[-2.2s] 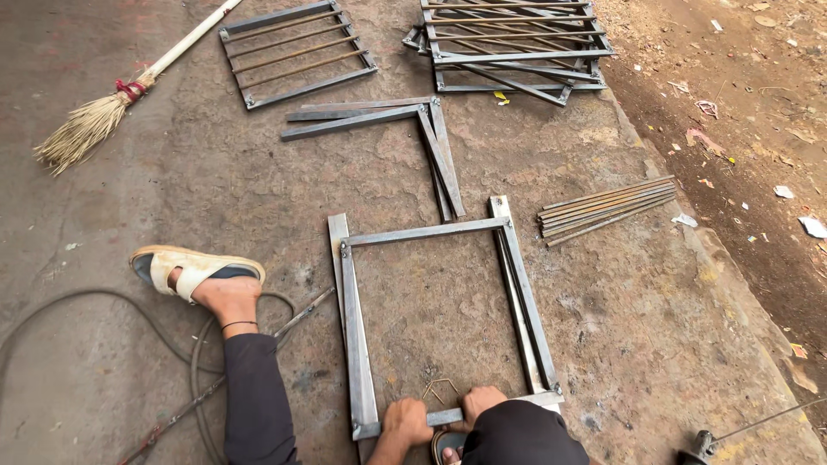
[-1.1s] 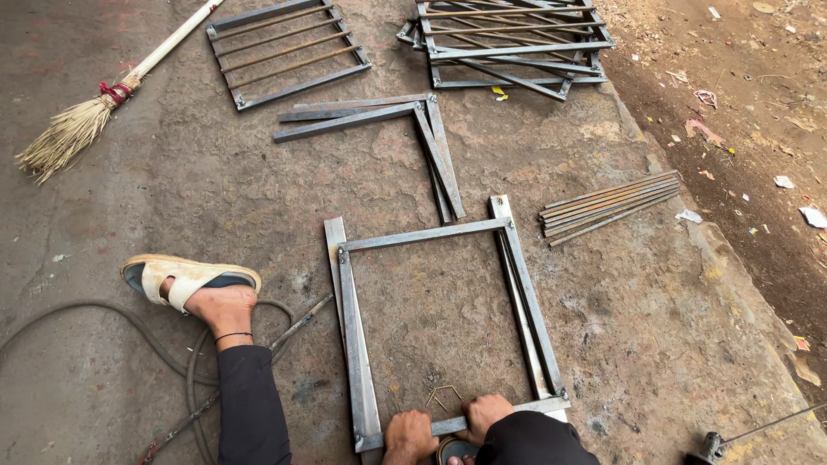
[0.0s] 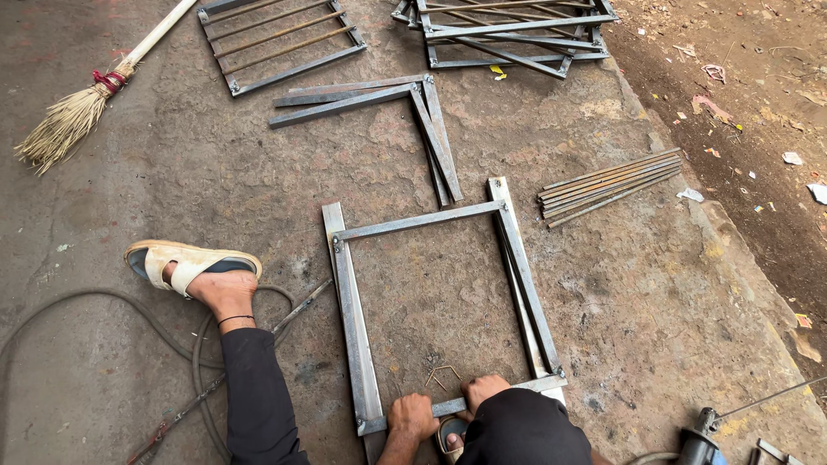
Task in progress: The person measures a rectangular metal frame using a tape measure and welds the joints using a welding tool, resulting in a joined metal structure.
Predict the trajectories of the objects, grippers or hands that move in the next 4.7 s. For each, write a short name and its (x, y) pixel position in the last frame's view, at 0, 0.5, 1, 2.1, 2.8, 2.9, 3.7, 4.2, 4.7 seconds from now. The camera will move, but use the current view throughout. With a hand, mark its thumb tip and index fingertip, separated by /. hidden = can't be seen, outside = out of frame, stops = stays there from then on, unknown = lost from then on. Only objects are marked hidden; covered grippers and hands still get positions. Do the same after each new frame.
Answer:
square metal frame: (445, 311) (443, 338) (441, 336) (440, 336) (443, 326) (442, 329) (435, 331) (438, 316) (454, 333)
left hand: (430, 419)/(422, 414) outside/(429, 453) outside/(430, 454) (427, 448)/(419, 437) (436, 450)/(423, 436) (437, 453)/(425, 443) outside/(426, 455) (433, 438)/(423, 417) outside
right hand: (460, 418)/(473, 397) (465, 458)/(479, 436) (466, 453)/(452, 439) (461, 455)/(460, 441) (434, 398)/(443, 362) (422, 338)/(431, 303) (404, 291)/(418, 264) (507, 393)/(511, 386) outside

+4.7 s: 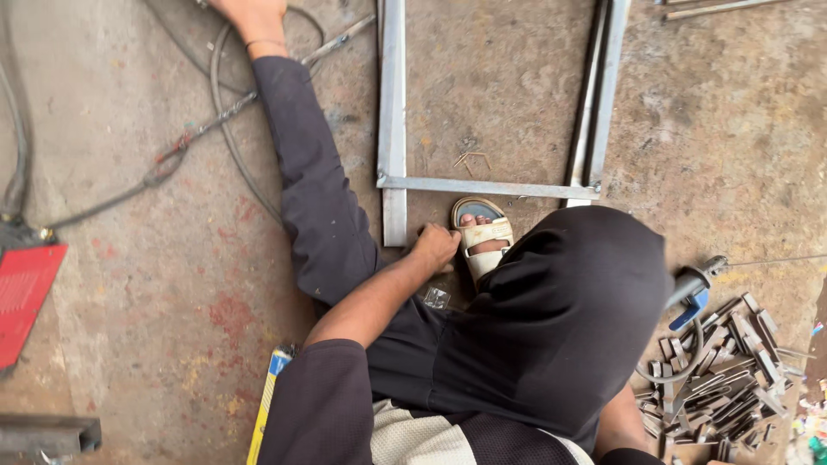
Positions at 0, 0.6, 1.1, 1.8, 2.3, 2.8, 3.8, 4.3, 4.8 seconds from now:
blue tape measure: hidden hidden (428, 286) (424, 252) (428, 232) (541, 166) (658, 210) (666, 181) (658, 183)
left hand: (449, 267)/(445, 239) (445, 272)/(436, 249) (449, 289)/(421, 264) (443, 265)/(410, 250) (445, 228)/(421, 219) (527, 147)/(526, 150) (439, 15)/(442, 22) (426, 7)/(430, 15) (424, 5)/(425, 16)
right hand: (551, 271)/(552, 268) (580, 346)/(585, 324) (540, 367)/(547, 322) (461, 276)/(458, 247) (460, 235)/(464, 243) (529, 163)/(534, 137) (632, 224)/(637, 233) (642, 185)/(645, 198) (635, 187)/(642, 202)

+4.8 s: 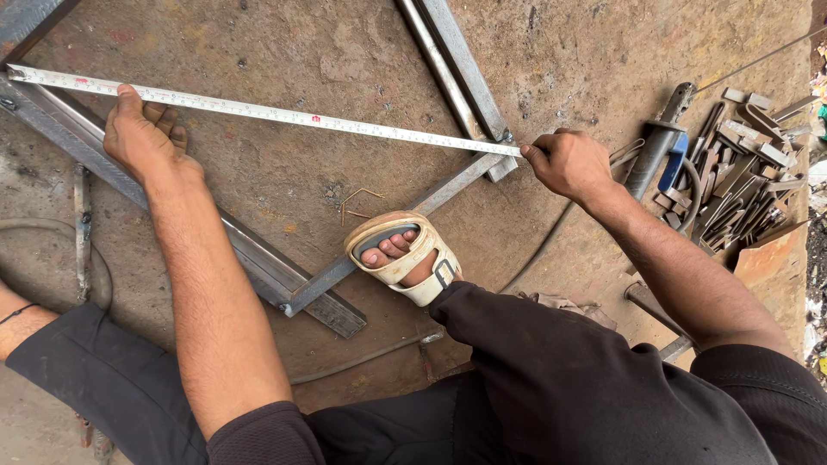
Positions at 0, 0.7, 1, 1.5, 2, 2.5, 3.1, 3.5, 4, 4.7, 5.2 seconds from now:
blue tape measure: (543, 156) (545, 162) (560, 184) (310, 275) (278, 339) (287, 348) (284, 305) (276, 297) (272, 300) (298, 340) (310, 333)
left hand: (123, 90)/(140, 91) (100, 106)/(119, 105) (171, 166)/(207, 179) (319, 289)/(265, 230) (292, 324)/(283, 327) (277, 323)/(278, 320) (255, 302)/(264, 308) (257, 300)/(264, 305) (261, 300)/(269, 304) (286, 321)/(288, 323) (305, 305)/(307, 299)
right hand: (523, 151)/(537, 153) (526, 157)/(541, 161) (538, 184)/(540, 173) (295, 252)/(283, 250) outside/(345, 11) outside outside outside outside outside (389, 120)/(379, 131)

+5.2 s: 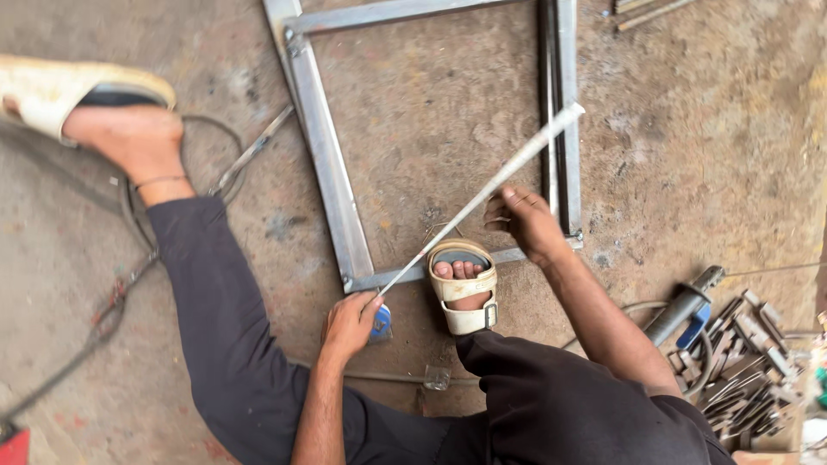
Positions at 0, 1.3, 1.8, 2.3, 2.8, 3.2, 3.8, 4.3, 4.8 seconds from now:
blue tape measure: (379, 320) (375, 345) (347, 324) (343, 316) (340, 310) (339, 311) (342, 313) (332, 282) (338, 286)
left hand: (380, 298)/(377, 295) (372, 322)/(364, 321) (348, 315)/(344, 320) (348, 308)/(344, 307) (342, 303)/(338, 301) (342, 304)/(337, 300) (342, 306)/(336, 302) (344, 282)/(338, 277) (343, 281)/(341, 283)
right hand: (511, 187)/(499, 192) (468, 124)/(459, 145) (463, 125)/(453, 143) (467, 123)/(459, 142) (472, 122)/(464, 138) (474, 119)/(465, 136) (473, 117)/(464, 133) (481, 87)/(479, 104) (483, 84)/(476, 103)

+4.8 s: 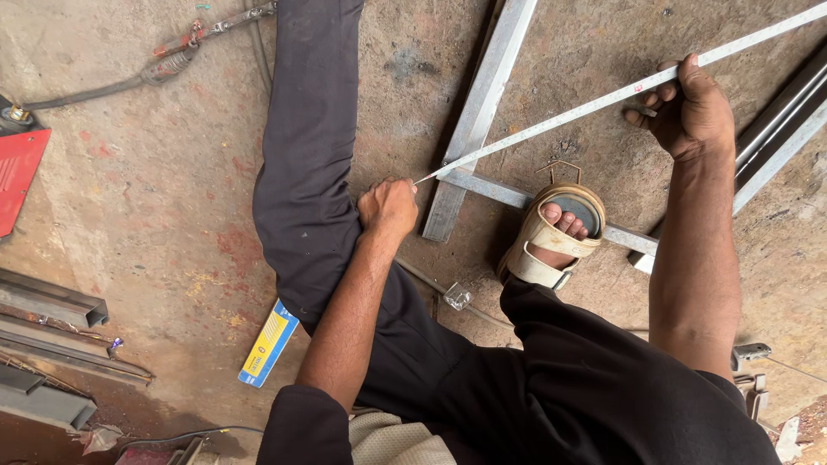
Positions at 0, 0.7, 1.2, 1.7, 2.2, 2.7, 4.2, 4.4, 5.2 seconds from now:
blue tape measure: (407, 192) (409, 190) (467, 218) (671, 141) (692, 254) (715, 267) (726, 256) (722, 253) (677, 260)
left hand: (413, 190)/(407, 192) (414, 191)/(406, 191) (470, 198)/(468, 198) (685, 115)/(687, 117) outside/(614, 5) outside outside outside (651, 15)/(630, 41)
right hand: (692, 53)/(667, 72) (700, 49)/(676, 73) (734, 49)/(697, 68) (697, 120)/(707, 95) (667, 243)/(660, 248) (679, 260)/(677, 271) (694, 242)/(689, 255) (690, 240)/(685, 254) (642, 244)/(640, 233)

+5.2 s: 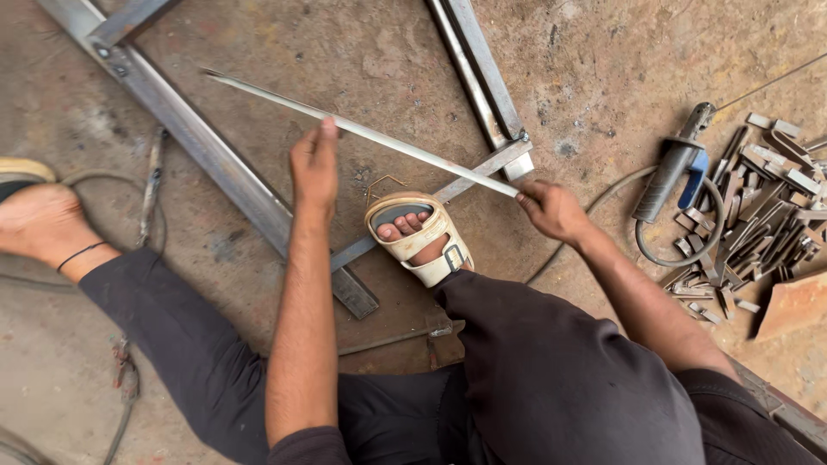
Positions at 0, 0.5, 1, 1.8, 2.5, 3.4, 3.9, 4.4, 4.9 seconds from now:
square metal frame: (329, 90) (329, 90) (329, 90) (329, 90) (314, 96) (313, 80) (311, 85) (297, 90) (314, 72)
blue tape measure: (535, 201) (562, 237) hidden hidden hidden hidden hidden hidden (517, 237)
welding electrode holder: (673, 167) (673, 167) (673, 167) (664, 198) (717, 138) (687, 159) (653, 186) (655, 147) (618, 102)
left hand: (327, 122)/(345, 127) (377, 239)/(352, 219) (361, 261)/(347, 232) (359, 256)/(346, 235) (353, 223)/(351, 213) (352, 209)/(351, 201) (354, 207)/(356, 204) (345, 217)/(345, 212) (328, 216)/(283, 183)
right hand: (516, 199)/(513, 187) (542, 249)/(550, 231) (587, 250)/(596, 231) (650, 227)/(658, 202) (685, 236)/(725, 211) (669, 230)/(699, 184) (636, 246)/(671, 198) (631, 163)/(681, 132) (403, 9)/outside

